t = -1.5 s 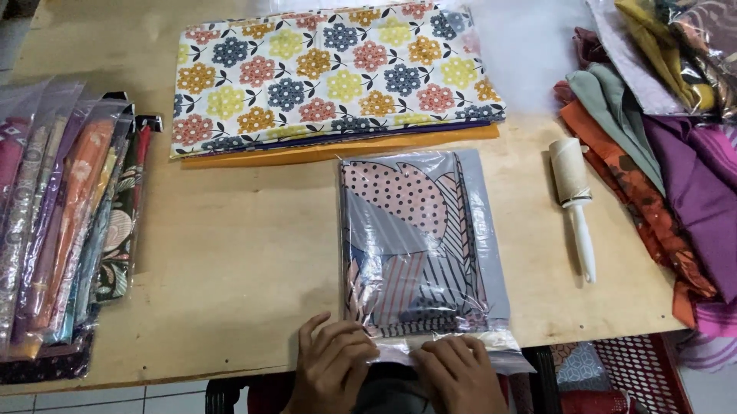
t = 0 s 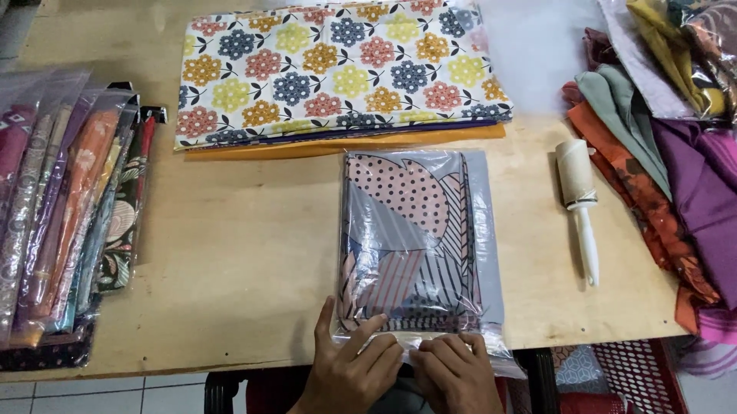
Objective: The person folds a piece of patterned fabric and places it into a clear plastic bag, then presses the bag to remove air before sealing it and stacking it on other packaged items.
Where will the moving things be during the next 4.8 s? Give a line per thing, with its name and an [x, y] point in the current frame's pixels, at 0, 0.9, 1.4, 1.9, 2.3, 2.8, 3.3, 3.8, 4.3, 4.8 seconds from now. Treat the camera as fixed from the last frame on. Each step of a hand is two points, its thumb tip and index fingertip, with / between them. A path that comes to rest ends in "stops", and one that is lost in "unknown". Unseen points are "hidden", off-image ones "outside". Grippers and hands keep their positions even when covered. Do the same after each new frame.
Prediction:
clear plastic bag with folded gray and pink patterned fabric: [419, 250] [415, 250] [413, 250] [412, 251] [411, 251] [411, 251] [409, 252] [412, 256] [452, 282] [454, 296]
left hand: [403, 348]/[395, 352] [411, 344]/[400, 355] [432, 350]/[419, 363] [445, 354]/[430, 365] [447, 353]/[434, 365] [459, 359]/[450, 363] [474, 359]/[462, 367] [417, 357]/[410, 359] [447, 355]/[446, 328] [418, 206]/[414, 182]
right hand: [413, 359]/[412, 359] [438, 366]/[437, 356] [444, 368]/[440, 364] [462, 374]/[456, 366] [470, 375]/[466, 369] [482, 371]/[478, 370] [486, 381]/[481, 371] [483, 376]/[482, 372] [596, 363]/[604, 330] [548, 377]/[551, 359]

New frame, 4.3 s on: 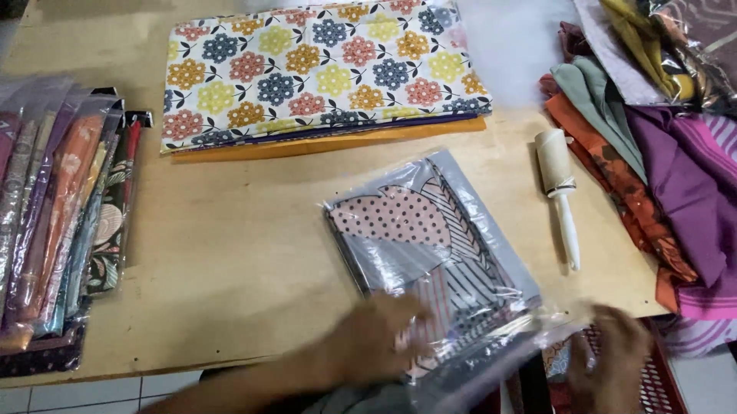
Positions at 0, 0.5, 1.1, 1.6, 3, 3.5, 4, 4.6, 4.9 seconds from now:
clear plastic bag with folded gray and pink patterned fabric: [438, 270] [443, 286] [433, 257] [424, 244] [429, 249] [330, 266] outside outside outside
left hand: [434, 341]/[433, 315] [404, 199]/[399, 176] [371, 301]/[373, 273] [408, 229]/[398, 197] [376, 246]/[370, 216] [246, 263]/[261, 228] outside outside outside
right hand: [581, 345]/[587, 312] [537, 363]/[541, 345] [497, 172]/[493, 166] [418, 180]/[434, 148] [477, 255]/[490, 239] [394, 257]/[391, 228] outside outside outside

